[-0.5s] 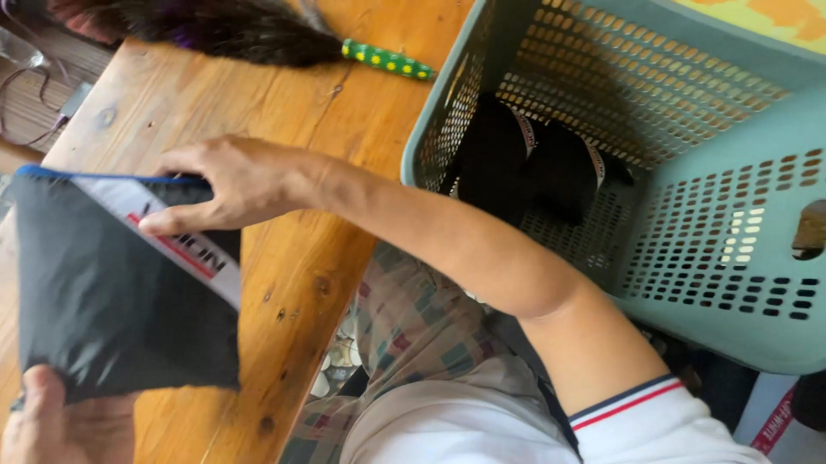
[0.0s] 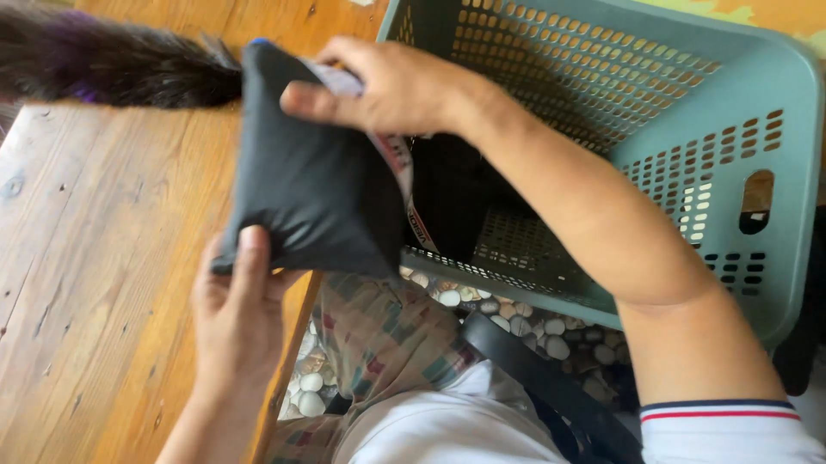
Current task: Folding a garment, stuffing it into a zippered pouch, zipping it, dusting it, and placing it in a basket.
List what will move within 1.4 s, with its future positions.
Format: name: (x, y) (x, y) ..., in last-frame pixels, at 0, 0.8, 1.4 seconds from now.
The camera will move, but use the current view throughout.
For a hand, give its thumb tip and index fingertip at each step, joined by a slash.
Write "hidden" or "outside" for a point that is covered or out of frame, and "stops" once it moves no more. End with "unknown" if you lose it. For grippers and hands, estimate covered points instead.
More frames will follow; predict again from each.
black zippered pouch: (320, 168) (526, 207) (511, 236)
left hand: (252, 237)/(259, 241) (463, 236)/(462, 231) (461, 243)/(463, 245)
right hand: (291, 108)/(321, 77) (504, 167)/(530, 162) (496, 216)/(516, 180)

